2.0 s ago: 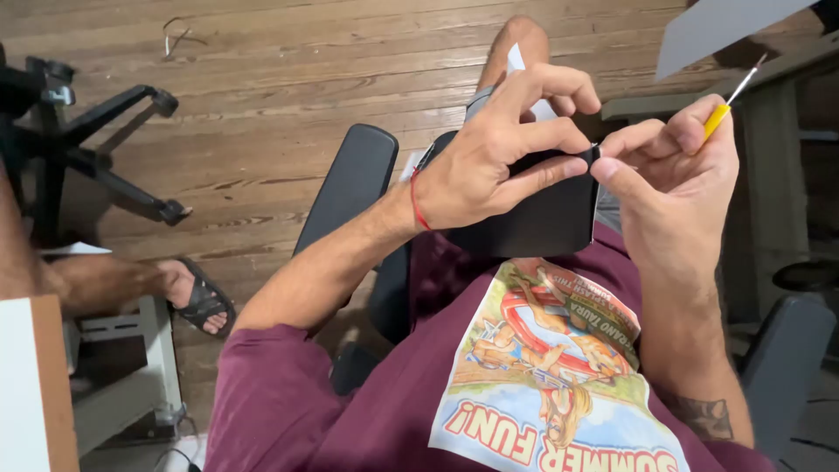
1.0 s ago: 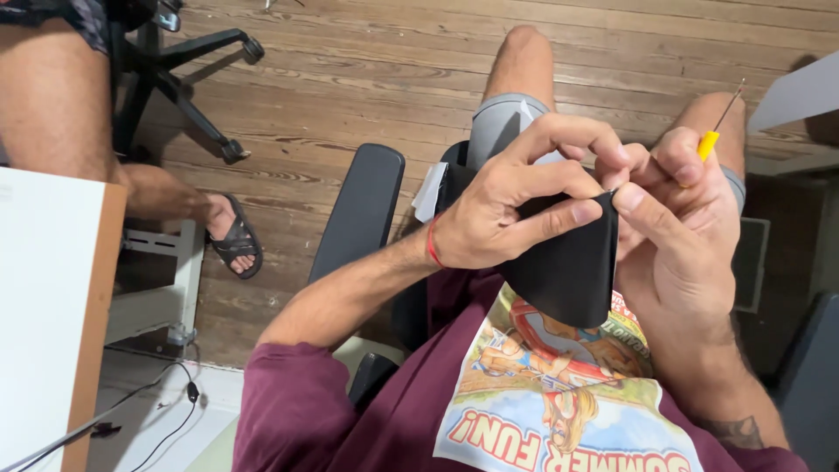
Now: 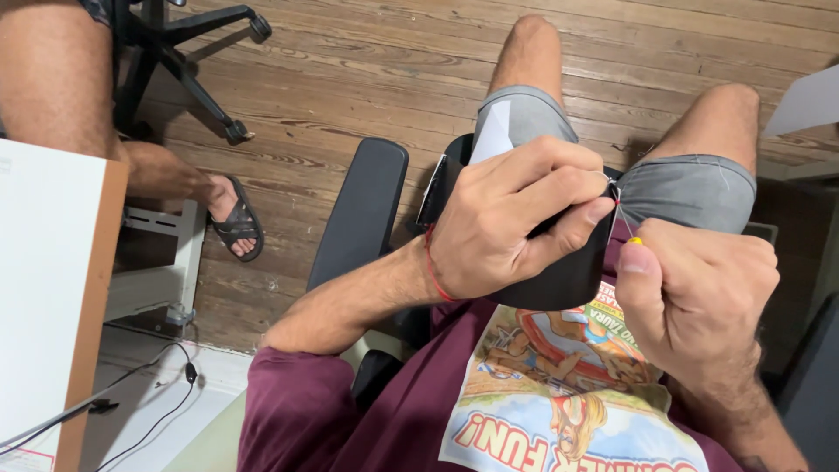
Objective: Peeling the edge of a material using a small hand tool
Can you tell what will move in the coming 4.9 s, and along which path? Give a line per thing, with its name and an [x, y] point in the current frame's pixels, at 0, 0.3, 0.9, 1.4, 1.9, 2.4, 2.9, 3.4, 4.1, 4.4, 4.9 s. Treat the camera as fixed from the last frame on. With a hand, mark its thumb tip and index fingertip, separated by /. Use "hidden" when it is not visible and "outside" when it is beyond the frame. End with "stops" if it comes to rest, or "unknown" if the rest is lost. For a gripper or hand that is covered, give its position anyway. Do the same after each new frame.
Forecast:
yellow-handled seam ripper: [634, 240] [628, 237] [632, 233] [627, 226] [763, 197] [790, 158] [774, 147] [640, 246] [634, 234] [621, 228] [619, 217]
black and white stitched material: [551, 256] [548, 261] [551, 263] [541, 274] [556, 255] [566, 273] [580, 270] [577, 263] [568, 272] [555, 268] [550, 270]
left hand: [602, 202]/[597, 194] [604, 206]/[598, 196] [606, 205]/[603, 200] [602, 214]/[603, 214] [606, 210]/[601, 207] [612, 222]/[621, 222] [613, 227]/[616, 224] [608, 212]/[613, 209] [604, 209]/[618, 201] stops
right hand: [644, 241]/[674, 298] [632, 243]/[653, 295] [642, 241]/[624, 281] [631, 237]/[615, 259] [719, 211]/[711, 215] [645, 209]/[730, 191] [637, 201]/[715, 185] [648, 246]/[674, 293] [646, 247]/[641, 278] [627, 240]/[631, 259] [625, 232]/[614, 236]

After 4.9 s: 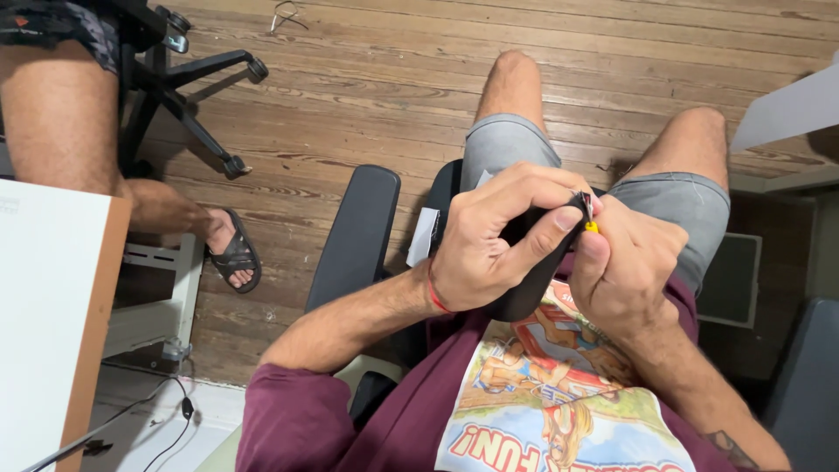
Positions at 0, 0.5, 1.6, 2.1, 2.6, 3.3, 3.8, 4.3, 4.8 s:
yellow-handled seam ripper: [591, 227] [733, 197] [675, 248] [612, 268] [604, 258] [717, 232] [731, 178] [688, 215] [623, 267]
black and white stitched material: [528, 277] [552, 271] [559, 278] [546, 277] [541, 285] [560, 284] [550, 282] [558, 283] [548, 277]
left hand: [569, 214]/[586, 211] [579, 219]/[577, 216] [576, 234]/[565, 230] [573, 235]/[563, 227] [571, 226]/[569, 223] [581, 233]/[579, 226] [589, 241]/[590, 237] [577, 236]/[563, 231] [575, 228]/[563, 223]
right hand: [596, 240]/[590, 246] [596, 210]/[682, 217] [686, 257]/[650, 291] [617, 266]/[647, 307] [610, 267]/[621, 295] [676, 246]/[672, 266] [611, 229]/[688, 221] [703, 244]/[654, 255] [620, 263]/[662, 308]

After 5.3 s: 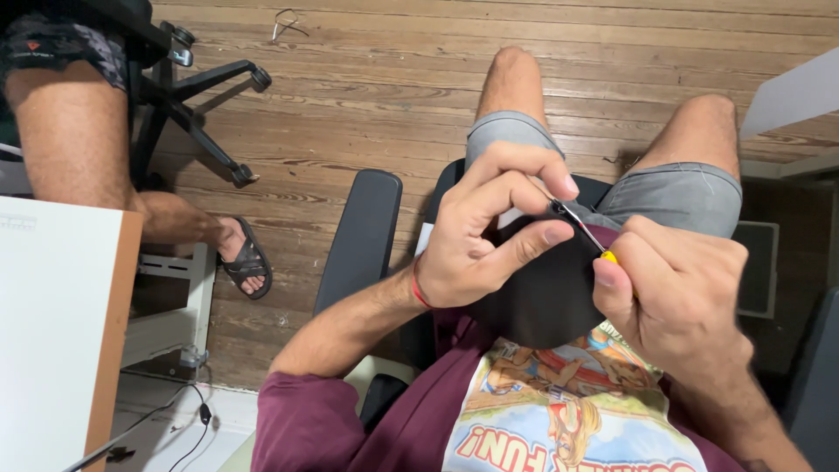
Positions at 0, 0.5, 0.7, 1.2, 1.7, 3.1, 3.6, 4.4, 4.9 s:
yellow-handled seam ripper: [607, 256] [611, 245] [617, 242] [656, 251] [756, 194] [609, 292] [603, 277] [699, 254] [747, 208]
black and white stitched material: [540, 288] [534, 285] [535, 284] [541, 275] [549, 283] [552, 299] [560, 305] [568, 293] [562, 287]
left hand: [558, 228]/[542, 226] [572, 228]/[575, 221] [573, 228]/[568, 219] [562, 217]/[569, 208] [582, 241]/[580, 229] [576, 263]/[557, 263] [576, 267]/[558, 264] [582, 251]/[571, 247] [588, 251]/[582, 247]
right hand: [608, 266]/[635, 285] [618, 251]/[633, 280] [631, 244]/[654, 292] [666, 244]/[658, 303] [610, 223]/[711, 221] [631, 296]/[644, 338] [636, 288]/[648, 342] [704, 280]/[661, 286] [618, 238]/[704, 246]

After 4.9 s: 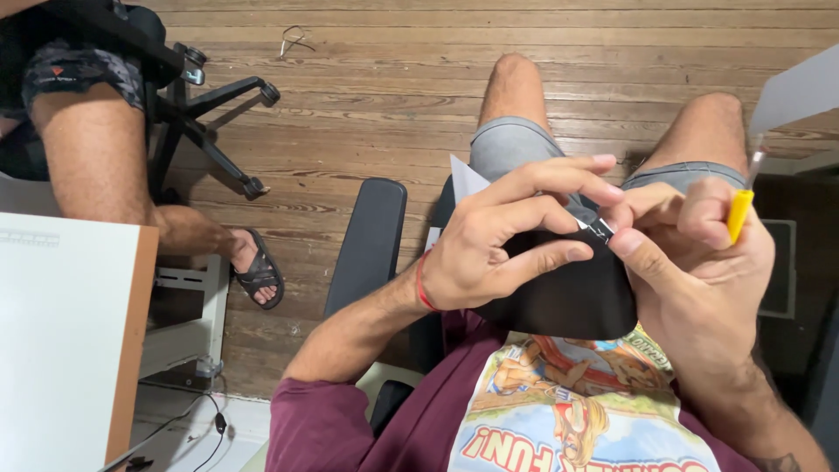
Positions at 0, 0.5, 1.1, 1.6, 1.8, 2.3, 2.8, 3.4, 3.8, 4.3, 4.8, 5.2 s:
yellow-handled seam ripper: [742, 205] [706, 213] [638, 306] [635, 285] [629, 284] [633, 273] [699, 258] [748, 230] [663, 211] [645, 318] [620, 315] [622, 325]
black and white stitched material: [561, 288] [566, 283] [562, 291] [564, 294] [561, 296] [562, 297] [567, 283] [567, 290] [567, 304] [569, 304] [572, 311] [572, 317]
left hand: [584, 252]/[579, 248] [584, 251]/[564, 240] [593, 265]/[590, 247] [592, 263]/[583, 246] [592, 266]/[588, 249] [598, 260]/[586, 243] [589, 245]/[586, 236] [604, 269]/[613, 241] [598, 291]/[575, 275] [591, 293]/[545, 274] [592, 307]/[539, 284] [599, 309]/[551, 289]
right hand: [617, 238]/[702, 244] [718, 225]/[691, 248] [629, 295]/[660, 329] [655, 290]/[659, 329] [646, 293]/[644, 319] [653, 275]/[631, 305] [707, 262]/[685, 290] [624, 248]/[699, 251] [612, 259]/[653, 243] [655, 324]/[658, 354] [645, 319]/[665, 366] [645, 321]/[651, 370]

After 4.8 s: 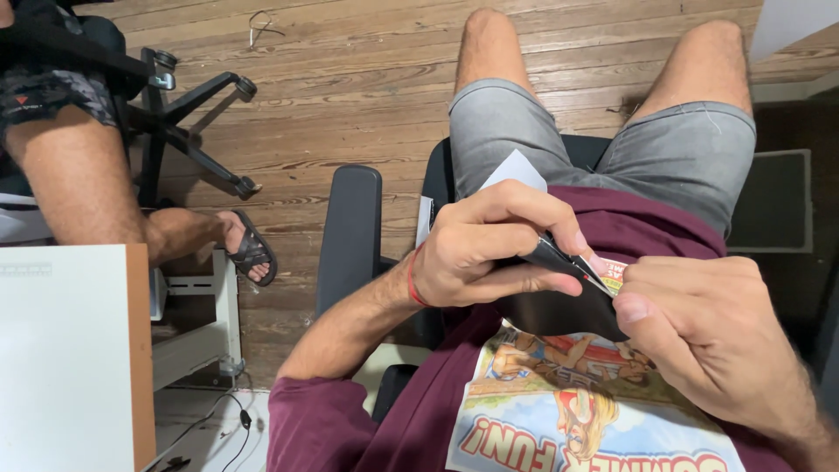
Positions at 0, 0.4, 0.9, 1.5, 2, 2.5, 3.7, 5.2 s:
yellow-handled seam ripper: [607, 291] [609, 302] [638, 285] [756, 191] [694, 177] [623, 303] [615, 288] [628, 285]
left hand: [571, 290]/[515, 270] [578, 292]/[527, 275] [582, 286]/[560, 270] [589, 268]/[594, 250] [581, 276]/[564, 257] [571, 271]/[551, 260] [578, 271]/[569, 253] [583, 258]/[578, 241]
right hand: [632, 295]/[658, 339] [630, 299]/[643, 345] [658, 283]/[635, 336] [616, 246]/[701, 227] [605, 242]/[659, 222] [637, 310]/[672, 350] [624, 303]/[636, 324] [633, 297]/[655, 324]

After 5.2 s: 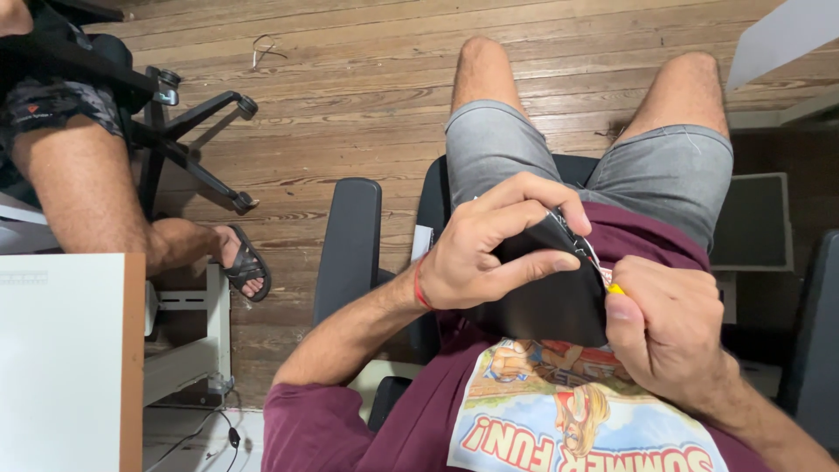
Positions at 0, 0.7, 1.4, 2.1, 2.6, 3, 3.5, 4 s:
yellow-handled seam ripper: [615, 288] [705, 239] [685, 174] [807, 27] [673, 115] [702, 143] [662, 175] [644, 230]
black and white stitched material: [541, 291] [554, 287] [544, 272] [575, 138] [607, 256] [621, 279] [606, 270] [580, 304]
left hand: [573, 261]/[568, 247] [583, 267]/[569, 247] [573, 253]/[574, 226] [524, 256]/[534, 194] [646, 264]/[675, 158] [607, 247]/[565, 239] [571, 212]/[574, 216] [555, 216]/[559, 223]
right hand: [620, 299]/[641, 327] [601, 266]/[680, 267] [592, 231]/[659, 215] [639, 100]/[735, 92] [637, 217]/[673, 145] [643, 247]/[709, 168] [617, 268]/[689, 195] [653, 235]/[706, 255]

